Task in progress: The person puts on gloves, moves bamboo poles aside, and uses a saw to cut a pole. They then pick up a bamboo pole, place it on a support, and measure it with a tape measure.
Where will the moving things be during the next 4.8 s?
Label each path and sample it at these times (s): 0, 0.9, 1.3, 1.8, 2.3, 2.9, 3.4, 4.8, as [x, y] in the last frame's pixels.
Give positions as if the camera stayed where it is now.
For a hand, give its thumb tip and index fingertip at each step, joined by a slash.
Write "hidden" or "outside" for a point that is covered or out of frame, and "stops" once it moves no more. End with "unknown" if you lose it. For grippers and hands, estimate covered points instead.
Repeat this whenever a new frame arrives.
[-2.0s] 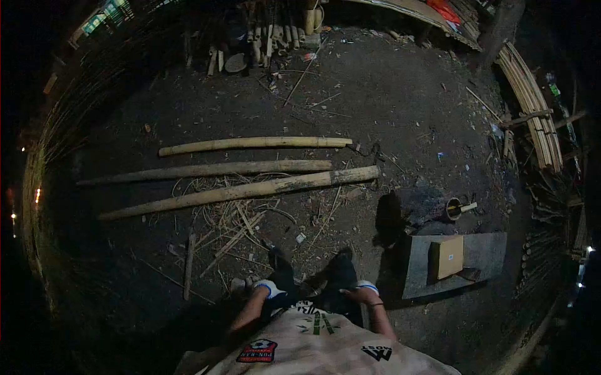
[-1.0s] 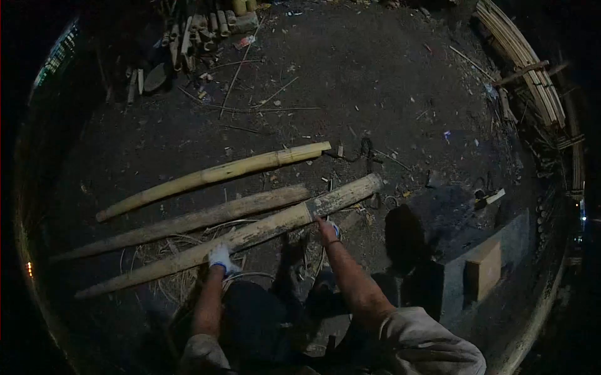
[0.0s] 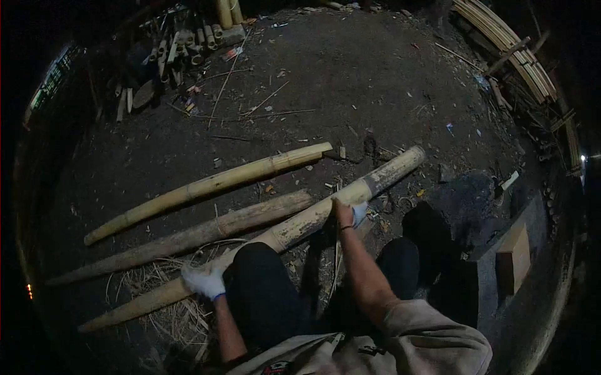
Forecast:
thick bamboo pole with black patches: [274, 239] [279, 205] [249, 196] [252, 187] [244, 188] stops
left hand: [206, 259]/[193, 264] [170, 272]/[177, 260] [157, 234]/[166, 226] [217, 200]/[194, 192] [264, 223]/[267, 223] [255, 263]/[251, 263] [276, 258]/[270, 256] [274, 250]/[265, 241]
right hand: [338, 194]/[345, 203] [360, 157]/[352, 153] [346, 150]/[342, 150] [314, 172]/[321, 154] [257, 217]/[270, 200] [244, 261]/[231, 234] [269, 252]/[258, 225] [274, 245]/[262, 216]

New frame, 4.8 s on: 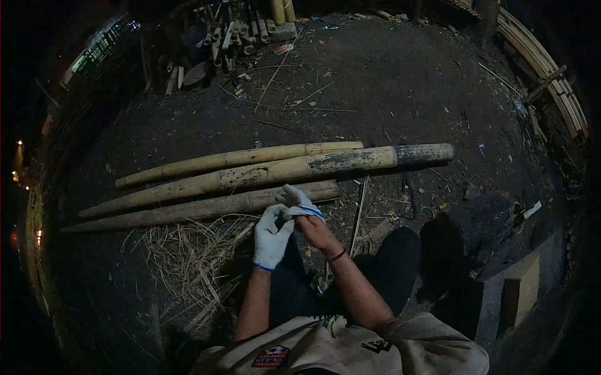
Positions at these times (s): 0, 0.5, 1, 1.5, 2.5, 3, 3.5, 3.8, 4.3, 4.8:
left hand: [292, 221]/[286, 211] [279, 223]/[274, 213] [281, 222]/[277, 220] [271, 234]/[269, 218] [259, 234]/[255, 228] [260, 241]/[258, 236] [270, 263]/[268, 261] [310, 278]/[307, 276] [321, 272]/[315, 273] [302, 247]/[300, 245]
right hand: [293, 215]/[287, 188] [283, 220]/[274, 198] [287, 222]/[276, 199] [286, 235]/[293, 242] [270, 243]/[258, 236] [267, 239]/[253, 226] [269, 251]/[259, 230] [303, 251]/[305, 231] [300, 247]/[309, 225] [303, 240]/[304, 223]

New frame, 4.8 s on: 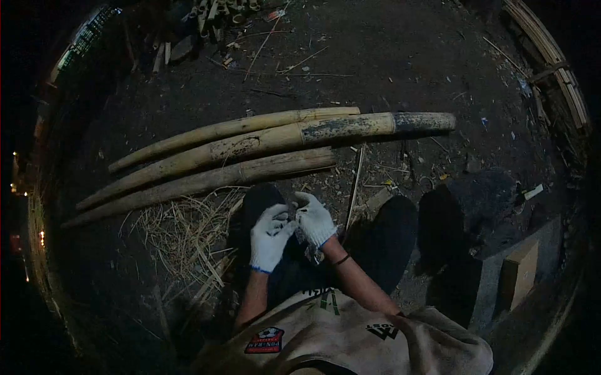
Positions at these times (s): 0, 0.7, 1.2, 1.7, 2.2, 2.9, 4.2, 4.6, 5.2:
left hand: [294, 222]/[292, 219] [249, 250]/[249, 250] [278, 252]/[271, 247] [327, 238]/[323, 234] [338, 235]/[336, 232] [337, 218]/[338, 208] [327, 205]/[325, 200] [317, 204]/[316, 187] [314, 200]/[314, 197]
right hand: [296, 213]/[297, 195] [260, 253]/[275, 234] [280, 220]/[292, 211] [325, 196]/[333, 186] [333, 177]/[340, 177] [348, 161]/[356, 158] [351, 145]/[342, 144] [364, 137]/[349, 135] [384, 155]/[360, 142]

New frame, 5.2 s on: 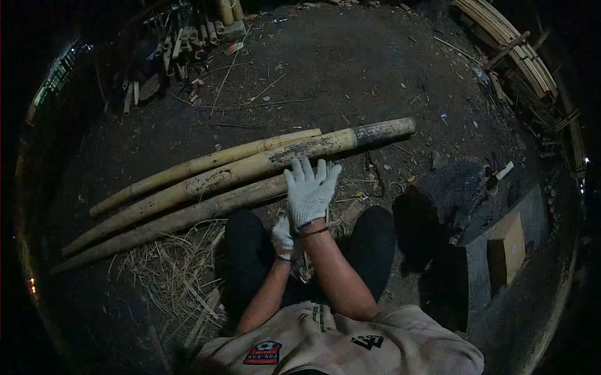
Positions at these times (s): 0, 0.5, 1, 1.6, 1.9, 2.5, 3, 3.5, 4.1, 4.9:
left hand: [288, 221]/[288, 218] [324, 239]/[314, 230] [322, 226]/[318, 218] [331, 233]/[333, 228] [327, 229]/[330, 226] [309, 296]/[324, 285] outside outside outside [436, 257]/[438, 225]
right hand: [344, 168]/[322, 160] [300, 192]/[306, 176] [327, 195]/[327, 194] [333, 220]/[333, 223] [310, 202]/[314, 186] [528, 237]/[535, 236] [527, 251]/[527, 258] [523, 252]/[522, 259] [524, 254]/[523, 261] [530, 266]/[532, 257]

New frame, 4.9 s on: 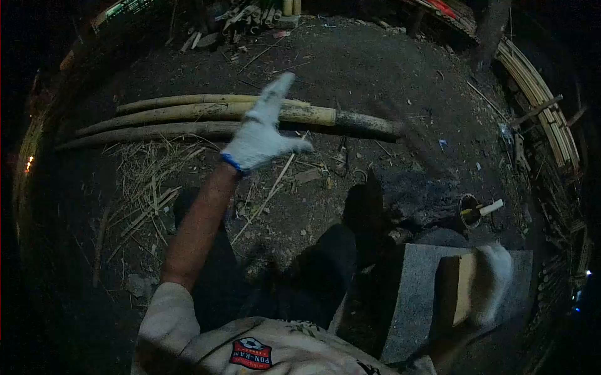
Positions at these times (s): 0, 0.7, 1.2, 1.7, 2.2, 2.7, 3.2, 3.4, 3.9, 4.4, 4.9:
hand saw with wooden handle: [427, 155] [250, 134] [236, 112] [237, 123] [234, 134] stops
left hand: [300, 137]/[289, 83] [235, 149]/[233, 139] [225, 128]/[223, 124] [230, 160]/[233, 143] [187, 190]/[181, 176] [176, 239]/[170, 229] [218, 327]/[212, 318] [246, 355]/[240, 347] [243, 351]/[242, 349] [218, 311]/[214, 311] [208, 193]/[200, 188]
right hand: [480, 268]/[484, 251] [344, 218]/[349, 212] [349, 239]/[354, 236] [391, 222]/[411, 216] [461, 278]/[470, 278] [465, 306]/[474, 310] [381, 196]/[394, 182] [378, 194]/[388, 186] [382, 195]/[388, 189] [384, 193]/[393, 187] [387, 187]/[394, 188]

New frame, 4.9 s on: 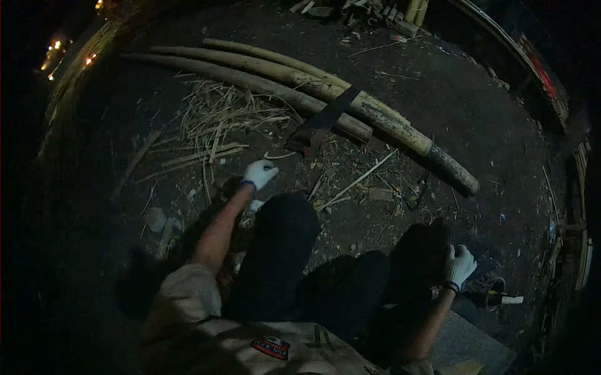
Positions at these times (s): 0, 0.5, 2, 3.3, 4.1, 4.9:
thick bamboo pole with black patches: [324, 91] [324, 91] [324, 91] [324, 99] [319, 86] [304, 77]
left hand: [279, 173]/[270, 162] [310, 153]/[305, 145] [221, 194]/[223, 190] [311, 83]/[300, 85] [342, 109]/[339, 91] [332, 123]/[340, 104]
right hand: [453, 247]/[457, 250] [455, 248]/[458, 250] [286, 96]/[286, 95] [408, 124]/[403, 126] [388, 99]/[404, 97] [374, 100]/[380, 97]

